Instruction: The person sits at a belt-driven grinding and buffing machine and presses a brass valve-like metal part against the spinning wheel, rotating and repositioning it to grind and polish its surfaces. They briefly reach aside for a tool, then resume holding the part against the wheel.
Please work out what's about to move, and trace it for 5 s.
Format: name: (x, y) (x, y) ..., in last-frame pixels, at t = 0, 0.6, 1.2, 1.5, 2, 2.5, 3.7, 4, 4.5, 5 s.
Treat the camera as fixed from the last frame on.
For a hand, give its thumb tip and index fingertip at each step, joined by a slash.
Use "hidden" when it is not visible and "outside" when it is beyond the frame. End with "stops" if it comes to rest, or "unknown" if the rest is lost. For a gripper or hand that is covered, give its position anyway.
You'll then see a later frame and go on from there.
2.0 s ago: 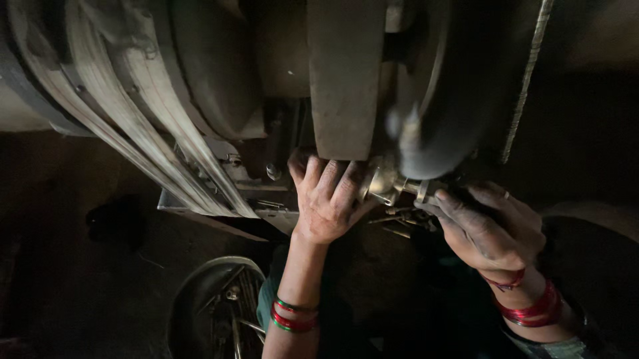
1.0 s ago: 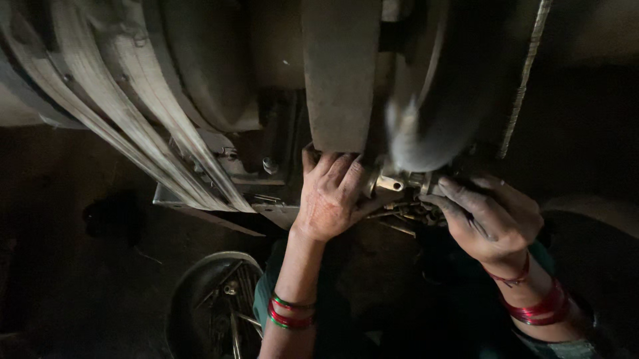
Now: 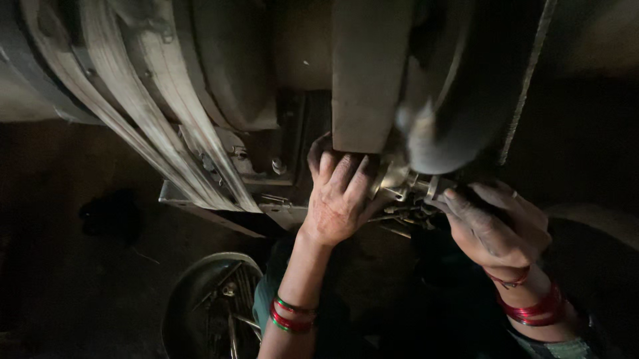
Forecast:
brass valve-like metal part: (406, 183) (402, 188) (391, 167) (388, 187) (411, 204) (398, 188) (400, 194) (402, 191) (401, 181) (393, 164)
left hand: (390, 191)/(374, 153) (385, 202)/(365, 163) (383, 174)/(362, 148) (369, 183)/(351, 177) (394, 225)/(369, 187) (390, 191)/(357, 168) (404, 217)/(365, 169) (399, 213)/(365, 162) (378, 197)/(367, 156) (377, 183)/(365, 143)
right hand: (437, 200)/(452, 186) (432, 202)/(451, 188) (424, 174)/(461, 154) (417, 205)/(453, 179) (433, 204)/(435, 192) (421, 198)/(443, 183) (416, 204)/(420, 197) (414, 210)/(427, 194) (426, 187)/(423, 193) (421, 169)/(417, 171)

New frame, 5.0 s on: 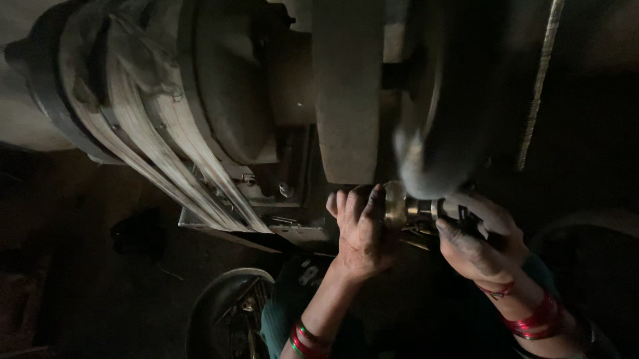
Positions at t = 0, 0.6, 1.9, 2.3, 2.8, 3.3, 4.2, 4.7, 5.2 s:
brass valve-like metal part: (410, 206) (402, 269) outside (499, 355) outside (421, 299) (418, 201) (399, 200) (392, 220)
left hand: (394, 222)/(381, 186) (385, 270)/(364, 244) outside outside outside (412, 319)/(369, 283) (371, 205)/(347, 178) (381, 212)/(361, 190) (368, 216)/(342, 209)
right hand: (441, 212)/(437, 219) (437, 297)/(439, 303) outside outside outside (455, 336)/(472, 290) (424, 238)/(472, 210) (423, 238)/(449, 211) (391, 253)/(399, 170)

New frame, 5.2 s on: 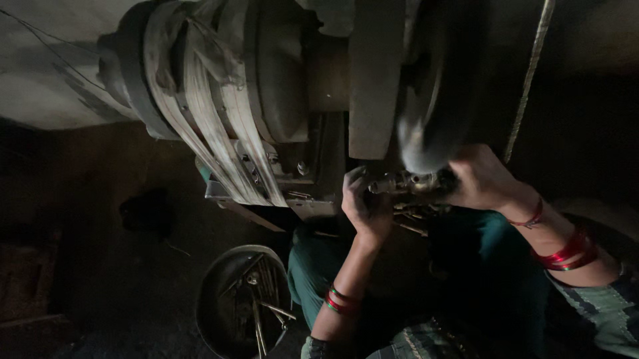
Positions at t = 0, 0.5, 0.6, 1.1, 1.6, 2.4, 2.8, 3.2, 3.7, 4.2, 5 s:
brass valve-like metal part: (408, 183) (399, 175) (397, 175) (397, 174) (394, 177) (393, 176) (400, 184) (410, 213) (432, 284) (429, 225) (409, 176)
left hand: (387, 185)/(371, 177) (378, 177)/(366, 169) (380, 176)/(367, 168) (387, 181)/(366, 168) (387, 182)/(365, 169) (388, 182)/(362, 168) (386, 187)/(367, 174) (405, 227)/(370, 194) (429, 293)/(422, 228) (390, 220)/(388, 204) (404, 186)/(379, 147)
right hand: (409, 202)/(417, 147) (396, 192)/(402, 146) (397, 191)/(401, 148) (399, 194)/(413, 162) (400, 197)/(414, 163) (399, 196)/(417, 164) (404, 203)/(435, 182) (423, 228)/(470, 213) (435, 298)/(425, 234) (460, 255)/(465, 223) (432, 185)/(446, 169)

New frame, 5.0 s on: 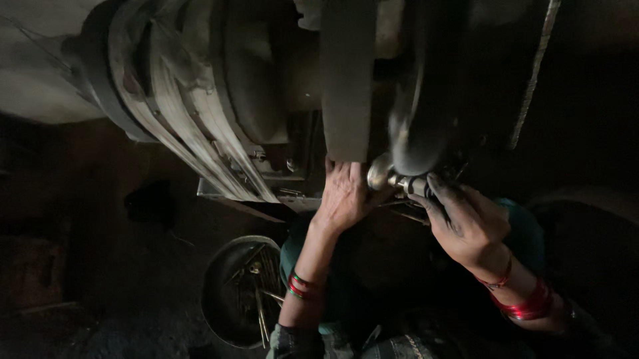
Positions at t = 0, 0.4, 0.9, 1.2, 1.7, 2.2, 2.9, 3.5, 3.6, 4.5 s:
brass valve-like metal part: (395, 179) (391, 174) (380, 173) (379, 177) (388, 169) (391, 175) (387, 176) (385, 178) (387, 176) (391, 171)
left hand: (392, 187)/(365, 146) (383, 185)/(365, 141) (359, 181)/(352, 131) (352, 176)/(346, 137) (354, 169)/(353, 145) (355, 183)/(357, 150) (357, 185)/(360, 139) (360, 188)/(360, 135) (360, 189)/(362, 137) (359, 177)/(357, 144)
right hand: (419, 191)/(433, 174) (409, 189)/(429, 171) (396, 192)/(419, 186) (404, 195)/(426, 192) (403, 188)/(428, 186) (410, 198)/(435, 199) (405, 200)/(424, 198) (405, 203)/(420, 191) (405, 201)/(423, 190) (408, 192)/(434, 192)

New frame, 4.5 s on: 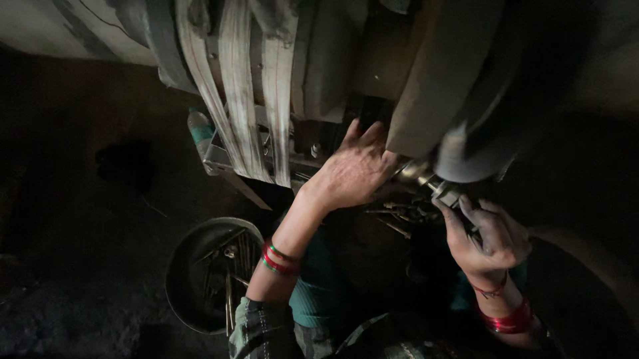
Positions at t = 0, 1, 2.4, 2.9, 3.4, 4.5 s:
brass valve-like metal part: (425, 179) (428, 178) (430, 180) (436, 187) (443, 192) (438, 185)
left hand: (389, 179)/(396, 146) (405, 188)/(393, 151) (405, 196)/(395, 156) (408, 201)/(402, 161) (416, 206)/(410, 165) (426, 204)/(411, 157)
right hand: (440, 203)/(466, 209) (446, 198)/(471, 196) (458, 198)/(483, 198) (469, 202)/(490, 210) (473, 209)/(492, 209) (470, 197)/(485, 194)

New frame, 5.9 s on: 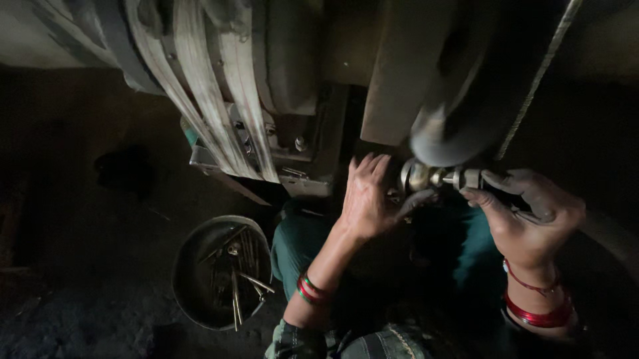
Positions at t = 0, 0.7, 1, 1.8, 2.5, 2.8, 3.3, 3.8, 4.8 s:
brass valve-like metal part: (436, 177) (427, 169) (426, 168) (425, 173) (425, 175) (430, 182) (424, 174) (410, 160) (432, 174)
left hand: (424, 199)/(392, 156) (426, 184)/(405, 161) (426, 181)/(408, 158) (416, 184)/(399, 179) (420, 189)/(414, 174) (429, 218)/(421, 172) (421, 198)/(412, 167) (407, 180)/(400, 157) (409, 196)/(397, 151)
right hand: (473, 183)/(485, 177) (461, 170)/(469, 168) (461, 166)/(470, 169) (460, 173)/(472, 178) (462, 175)/(475, 180) (468, 179)/(481, 181) (461, 169)/(472, 172) (450, 153)/(462, 163) (464, 183)/(480, 178)

